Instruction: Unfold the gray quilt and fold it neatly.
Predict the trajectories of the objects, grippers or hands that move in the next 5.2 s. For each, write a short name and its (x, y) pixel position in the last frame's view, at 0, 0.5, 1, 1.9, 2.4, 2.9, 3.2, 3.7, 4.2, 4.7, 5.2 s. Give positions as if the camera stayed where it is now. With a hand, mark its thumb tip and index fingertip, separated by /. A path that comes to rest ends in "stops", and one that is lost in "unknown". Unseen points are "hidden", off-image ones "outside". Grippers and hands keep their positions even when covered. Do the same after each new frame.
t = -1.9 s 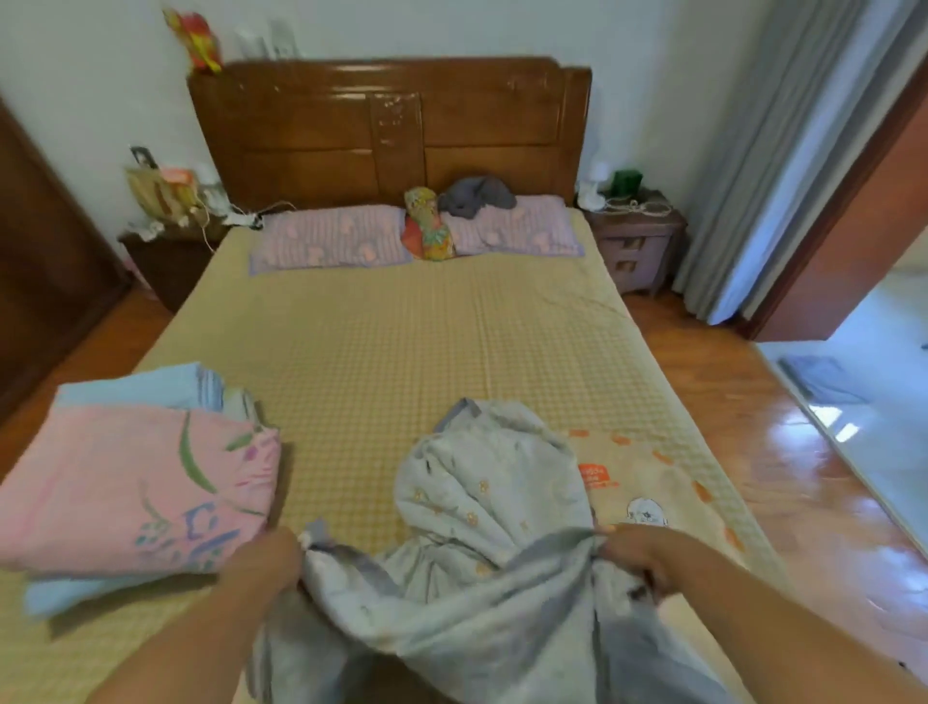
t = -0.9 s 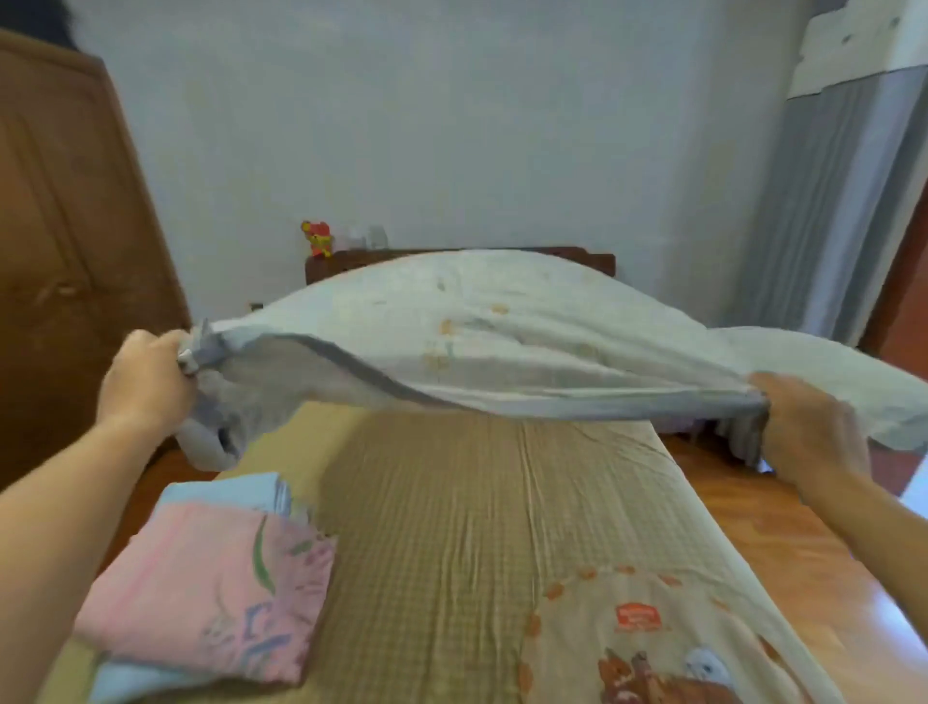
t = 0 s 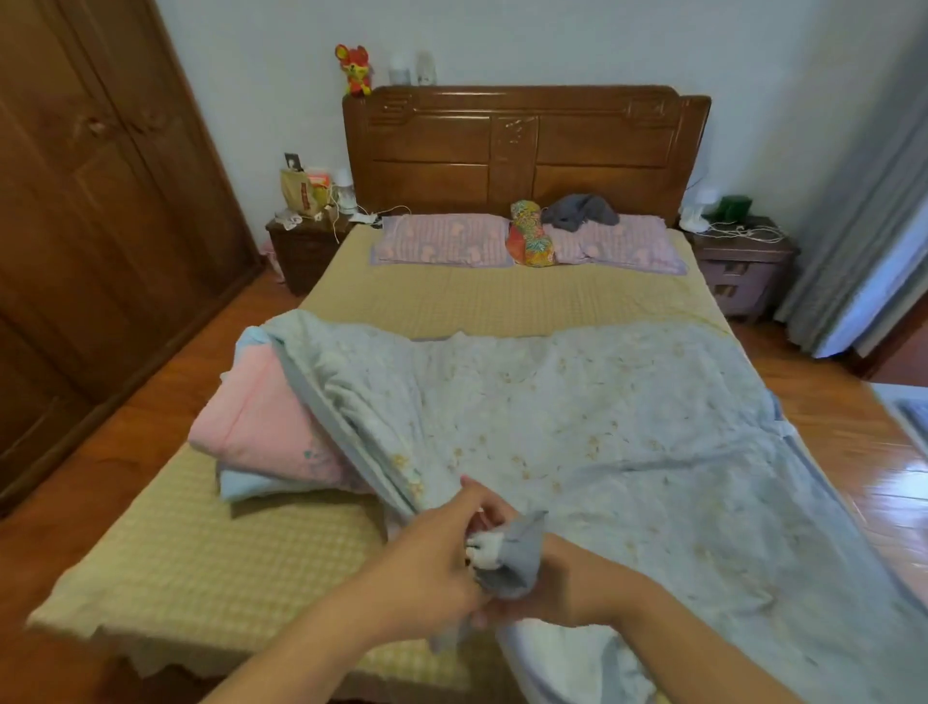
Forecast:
gray floral quilt: (594, 450) (578, 446) (647, 474) (805, 551) (687, 515) outside outside (665, 239) (639, 445) (639, 495) (648, 514)
left hand: (491, 573)/(513, 529) (392, 440)/(401, 435) (626, 520)/(623, 503) (538, 540)/(559, 537) (528, 607)/(526, 571) outside outside (336, 336)/(356, 321) (367, 638)/(400, 588) outside/(399, 701) outside
right hand: (469, 595)/(450, 511) (770, 485)/(754, 475) (598, 629)/(593, 576) outside unknown

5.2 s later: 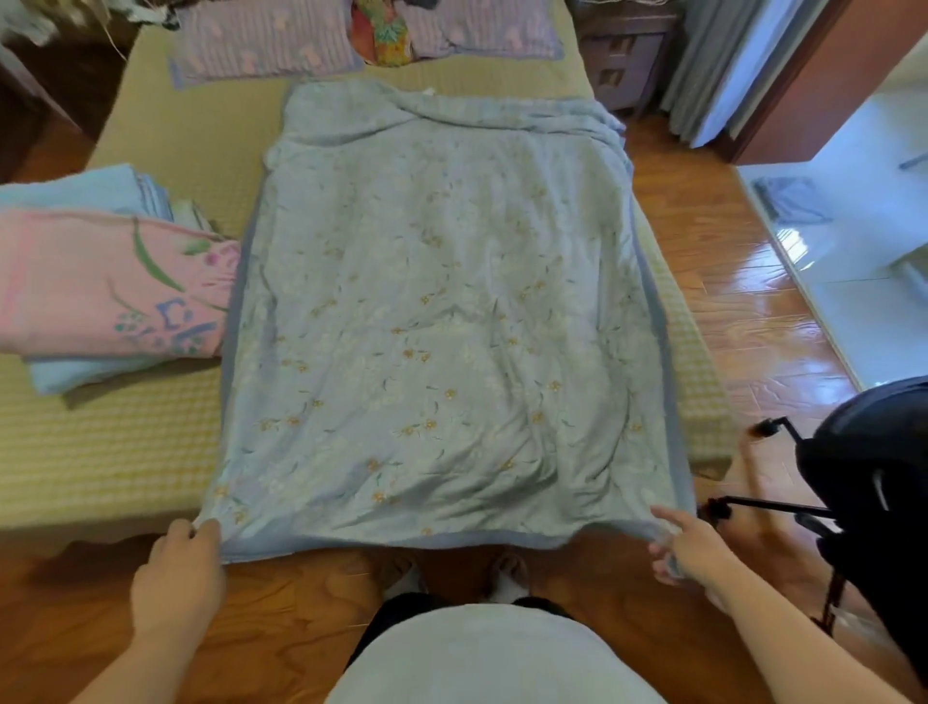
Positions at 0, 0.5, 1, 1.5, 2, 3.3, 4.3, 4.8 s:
gray floral quilt: (450, 312) (432, 306) (314, 299) (253, 292) (252, 303) (61, 312) (44, 298) (97, 279)
left hand: (206, 576)/(206, 560) (235, 590)/(263, 555) (242, 552)/(266, 521) (120, 491)/(143, 479) (197, 518)/(229, 541) (94, 502)/(133, 471) (70, 487)/(105, 478) (128, 374)/(159, 369)
right hand: (682, 548)/(663, 523) (518, 484)/(484, 467) (269, 553)/(248, 505) (300, 524)/(284, 530) (295, 557)/(254, 554) (120, 456)/(124, 427) (122, 512)/(78, 455) (160, 447)/(153, 352)

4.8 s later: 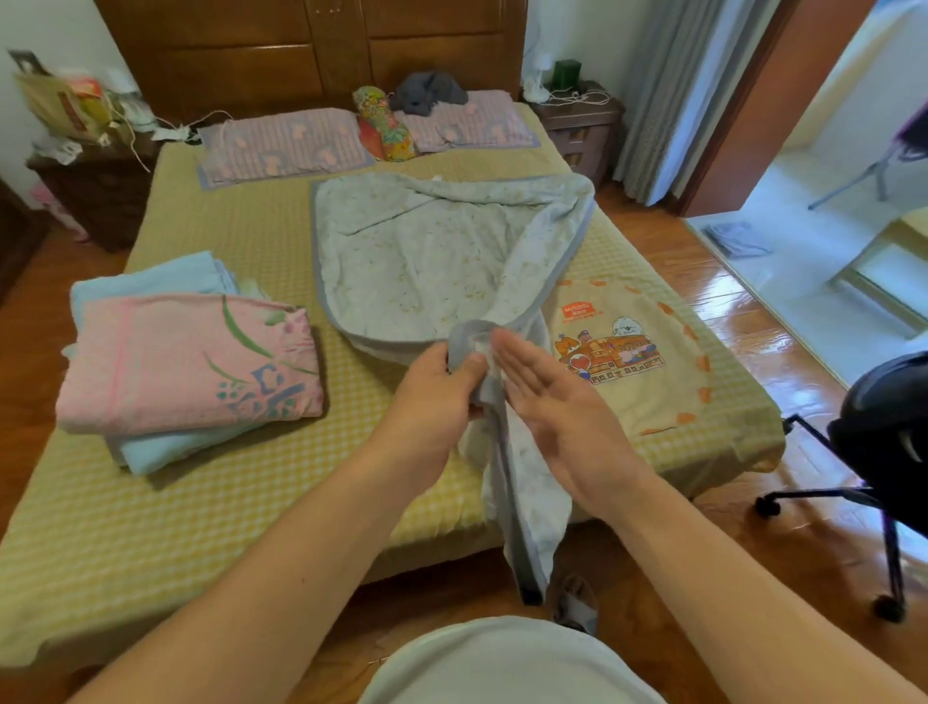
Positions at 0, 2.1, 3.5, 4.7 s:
gray floral quilt: (464, 283) (519, 368) (674, 351) (551, 257)
left hand: (483, 353)/(499, 349) (339, 595)/(362, 583) (750, 568)/(762, 562) (548, 356)/(524, 350)
right hand: (513, 407)/(500, 334) (768, 500)/(750, 477) (655, 513)/(662, 528) (796, 387)/(786, 377)

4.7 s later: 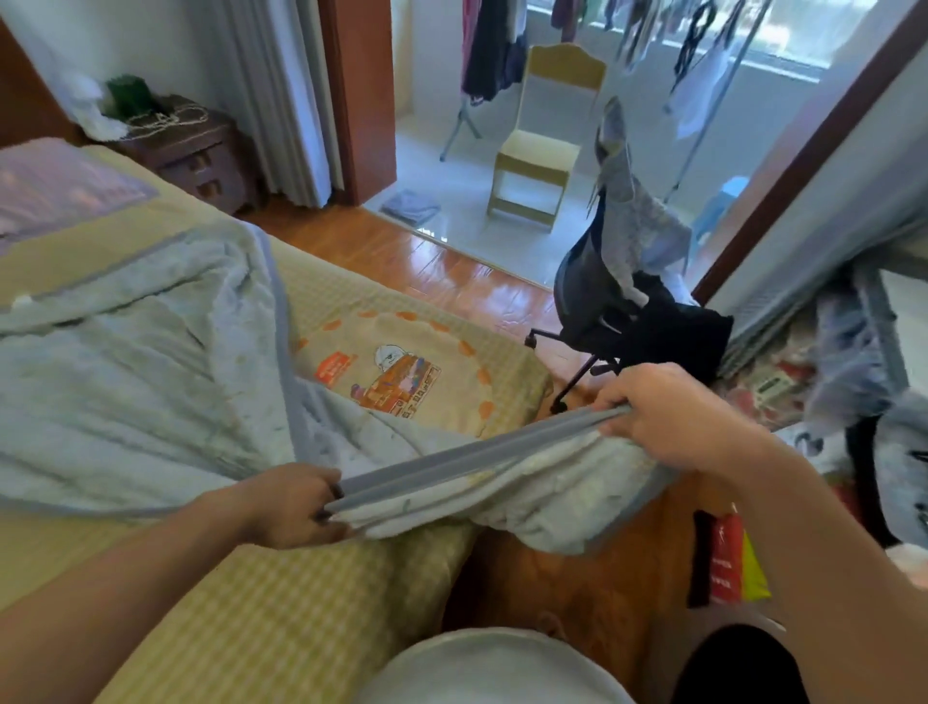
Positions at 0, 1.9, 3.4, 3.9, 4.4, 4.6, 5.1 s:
gray floral quilt: (276, 421) (261, 241) (315, 400) (322, 379) (362, 415) (366, 417) (281, 435)
left hand: (355, 527)/(318, 523) outside (280, 592)/(277, 572) (277, 602)/(298, 598) (380, 531)/(387, 546) (372, 527)/(382, 548) (367, 497)/(369, 506)
right hand: (598, 426)/(591, 429) (359, 10)/(344, 10) (518, 327)/(507, 329) (458, 239)/(445, 218) (536, 313)/(522, 309) (526, 317)/(518, 308) (390, 489)/(362, 480)

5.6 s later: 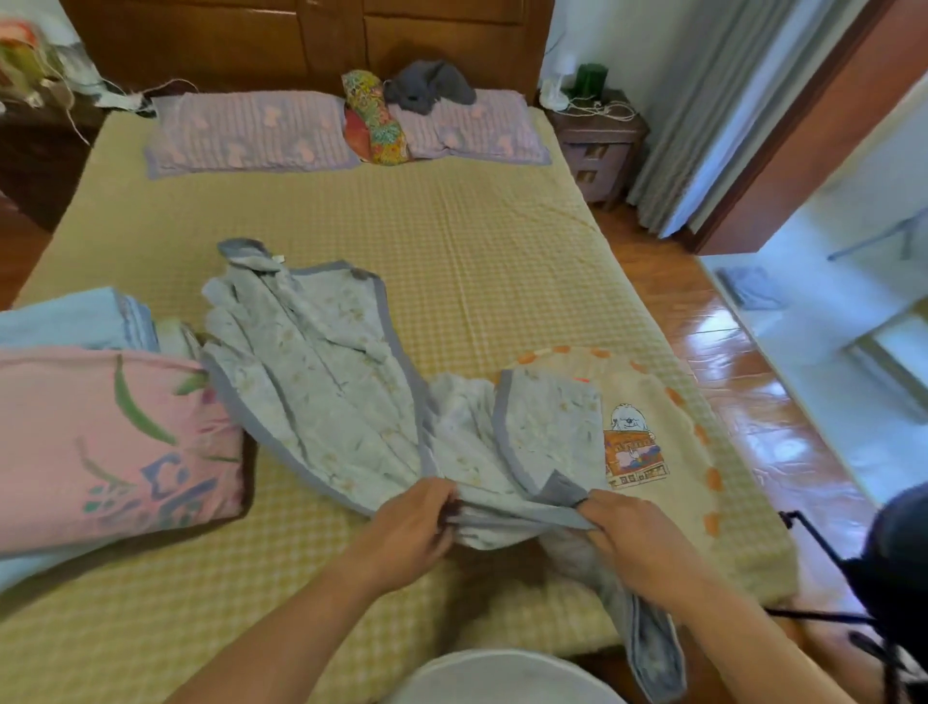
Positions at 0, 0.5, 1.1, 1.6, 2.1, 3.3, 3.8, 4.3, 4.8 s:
gray floral quilt: (428, 428) (587, 402) (554, 482) (600, 510) (557, 455) (555, 462) (532, 464) (613, 486) outside
left hand: (456, 524)/(457, 505) (516, 413)/(512, 401) (537, 470)/(518, 480) (689, 462)/(631, 458) (444, 526)/(442, 501) (442, 550)/(425, 558) (351, 630)/(363, 617) (302, 446)/(316, 446) outside
right hand: (573, 524)/(571, 527) (823, 337)/(771, 311) (861, 341)/(790, 329) (921, 349)/(839, 347) outside outside/(890, 215) (755, 465)/(751, 461) (792, 351)/(778, 351) outside

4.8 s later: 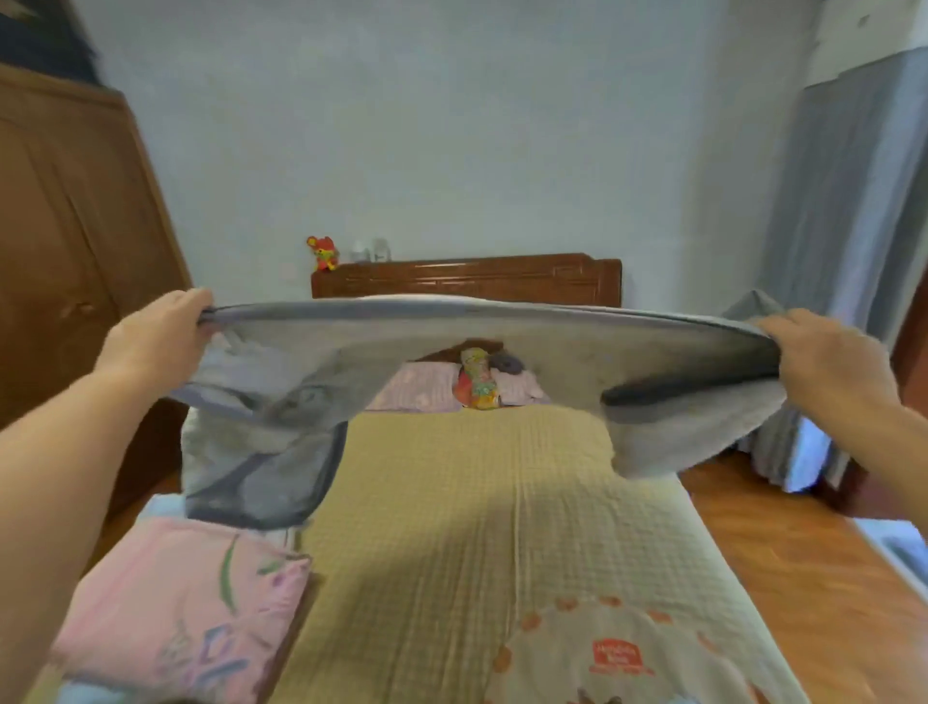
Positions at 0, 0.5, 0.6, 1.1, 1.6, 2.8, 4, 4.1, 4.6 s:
gray floral quilt: (457, 327) (486, 653) outside outside outside outside outside outside outside
left hand: (214, 320)/(208, 322) outside outside outside outside outside outside outside outside
right hand: (805, 356)/(767, 329) outside outside (747, 634)/(723, 619) outside outside outside outside outside

